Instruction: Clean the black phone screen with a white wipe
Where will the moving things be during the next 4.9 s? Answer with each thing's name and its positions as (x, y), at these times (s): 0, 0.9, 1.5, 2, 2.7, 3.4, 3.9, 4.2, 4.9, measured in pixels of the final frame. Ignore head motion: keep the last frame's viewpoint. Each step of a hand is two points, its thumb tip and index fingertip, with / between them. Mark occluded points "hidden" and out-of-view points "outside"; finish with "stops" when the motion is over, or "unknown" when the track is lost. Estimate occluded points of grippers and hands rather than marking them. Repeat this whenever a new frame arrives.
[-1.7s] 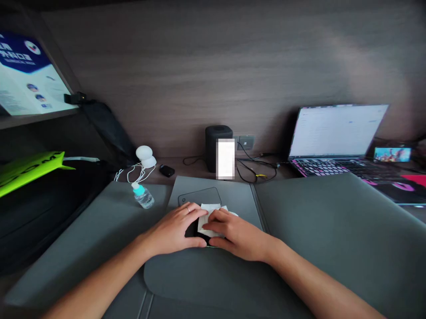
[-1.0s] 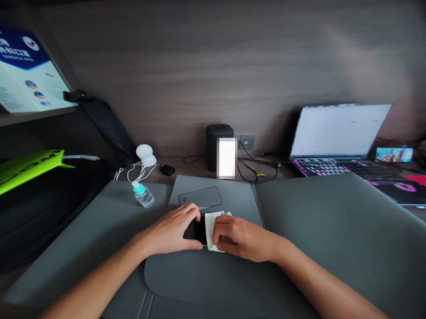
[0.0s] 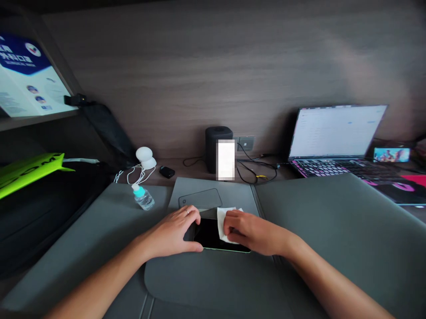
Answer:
white wipe: (225, 222) (215, 218) (212, 219) (209, 219) (203, 226) (201, 224) stops
black smartphone: (213, 234) (213, 239) (212, 243) (210, 243) (190, 235) (188, 236) (199, 244) (237, 226) (237, 226)
left hand: (199, 247)/(199, 227) (199, 247)/(200, 228) (200, 247)/(200, 228) (199, 248)/(201, 223) (199, 254)/(207, 213) stops
right hand: (230, 236)/(230, 242) (217, 232)/(216, 235) (215, 235)/(213, 238) (215, 236)/(208, 236) (208, 247)/(202, 246) (207, 244)/(197, 240) (206, 249)/(194, 239) (204, 256)/(193, 242) (205, 263)/(195, 240)

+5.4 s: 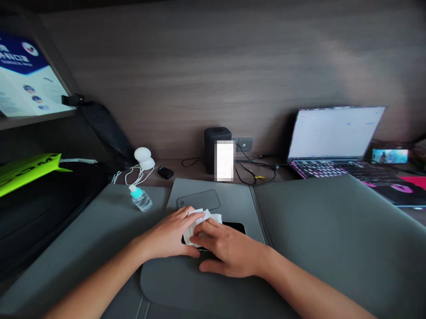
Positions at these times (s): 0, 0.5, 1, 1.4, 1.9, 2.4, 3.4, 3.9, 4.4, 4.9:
white wipe: (196, 226) (196, 225) (199, 224) (203, 227) (204, 227) (209, 226) (213, 231) (216, 229) (219, 229) (222, 225)
black smartphone: (235, 227) (235, 227) (188, 237) (190, 236) (191, 236) (197, 236) (202, 235) (204, 235) (207, 234) (210, 236)
right hand: (202, 269)/(190, 242) (202, 264)/(194, 244) (206, 247)/(200, 243) (209, 245)/(204, 248) (210, 244)/(209, 248) (215, 241)/(212, 245) (220, 244)/(218, 246) (224, 243)/(222, 245) (228, 244)/(224, 245) (229, 240)/(227, 243)

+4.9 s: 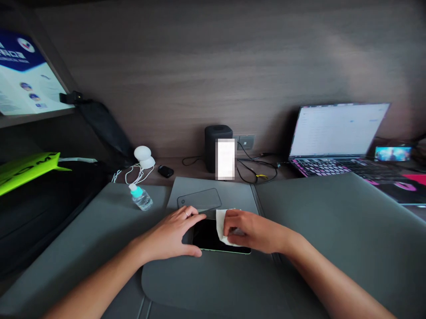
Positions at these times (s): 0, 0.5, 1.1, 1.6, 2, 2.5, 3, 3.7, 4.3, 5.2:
white wipe: (224, 224) (225, 224) (233, 232) (230, 225) (228, 223) (224, 230) (225, 230) (209, 229) (215, 225) (211, 218)
black smartphone: (212, 236) (213, 235) (214, 235) (214, 236) (214, 235) (211, 235) (211, 235) (198, 234) (204, 237) (208, 240)
right hand: (231, 240)/(229, 243) (235, 241)/(234, 246) (242, 245)/(242, 251) (240, 239)/(238, 245) (238, 237)/(235, 242) (231, 241)/(229, 245) (233, 242)/(231, 247) (216, 240)/(216, 248) (222, 237)/(221, 242) (213, 231)/(211, 236)

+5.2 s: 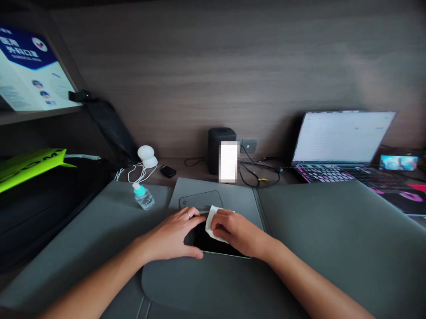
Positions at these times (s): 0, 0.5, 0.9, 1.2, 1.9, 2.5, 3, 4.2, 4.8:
white wipe: (213, 221) (213, 226) (212, 231) (208, 227) (209, 224) (207, 222) (206, 227) (222, 228) (216, 235)
black smartphone: (210, 242) (203, 239) (199, 237) (195, 237) (198, 240) (196, 242) (192, 238) (210, 237) (203, 238)
right hand: (215, 233)/(213, 238) (214, 239)/(214, 244) (219, 248)/(212, 251) (210, 245)/(201, 241) (207, 242)/(199, 242) (204, 243)/(199, 244) (206, 240)/(200, 240) (221, 226)/(225, 233) (217, 238)/(220, 243)

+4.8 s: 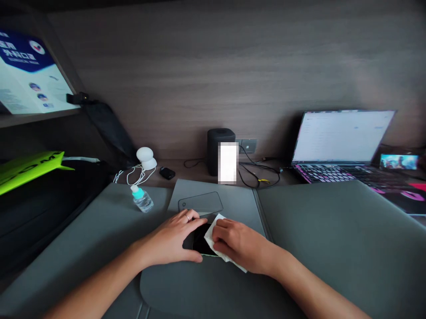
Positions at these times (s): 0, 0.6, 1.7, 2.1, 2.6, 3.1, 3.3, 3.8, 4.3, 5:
white wipe: (215, 237) (217, 227) (204, 226) (201, 234) (199, 235) (199, 236) (205, 238) (227, 242) (232, 247) (230, 237)
black smartphone: (202, 241) (207, 241) (203, 249) (188, 242) (186, 242) (186, 240) (191, 240) (211, 240) stops
left hand: (200, 260)/(210, 222) (200, 260)/(210, 221) (200, 260)/(209, 223) (198, 259)/(209, 224) (199, 262)/(209, 227) (202, 257)/(208, 230) (202, 257)/(209, 230) (199, 253)/(211, 228) (199, 254)/(210, 225) (200, 254)/(211, 223)
right hand: (217, 240)/(220, 246) (217, 236)/(219, 242) (212, 242)/(202, 242) (211, 254)/(200, 253) (209, 254)/(199, 253) (205, 256)/(198, 257) (214, 255)/(202, 258) (239, 255)/(233, 262) (245, 261)/(239, 269) (245, 251)/(240, 257)

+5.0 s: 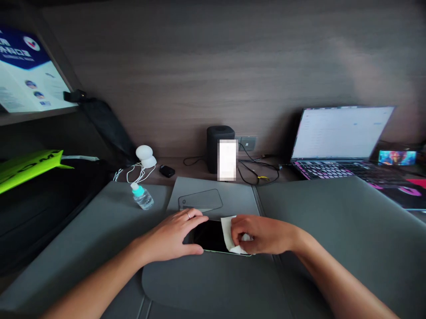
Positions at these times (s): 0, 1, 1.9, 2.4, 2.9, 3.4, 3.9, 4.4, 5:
white wipe: (230, 233) (208, 220) (225, 230) (228, 242) (209, 232) (203, 224) (203, 223) (212, 221) (225, 243)
black smartphone: (214, 237) (205, 239) (210, 236) (211, 236) (197, 234) (203, 246) (237, 228) (211, 243) (209, 236)
left hand: (200, 249)/(211, 220) (204, 245)/(211, 213) (201, 247)/(211, 220) (201, 250)/(210, 219) (205, 246)/(210, 216) (203, 235)/(211, 215) (203, 234)/(211, 218) (204, 239)/(208, 217) (201, 251)/(207, 215)
right hand: (245, 247)/(239, 253) (211, 248)/(202, 233) (234, 245)/(232, 250) (239, 258)/(236, 264) (216, 248)/(212, 250) (206, 256)/(200, 243) (203, 260)/(190, 242) (217, 230)/(216, 236) (237, 252)/(233, 258)

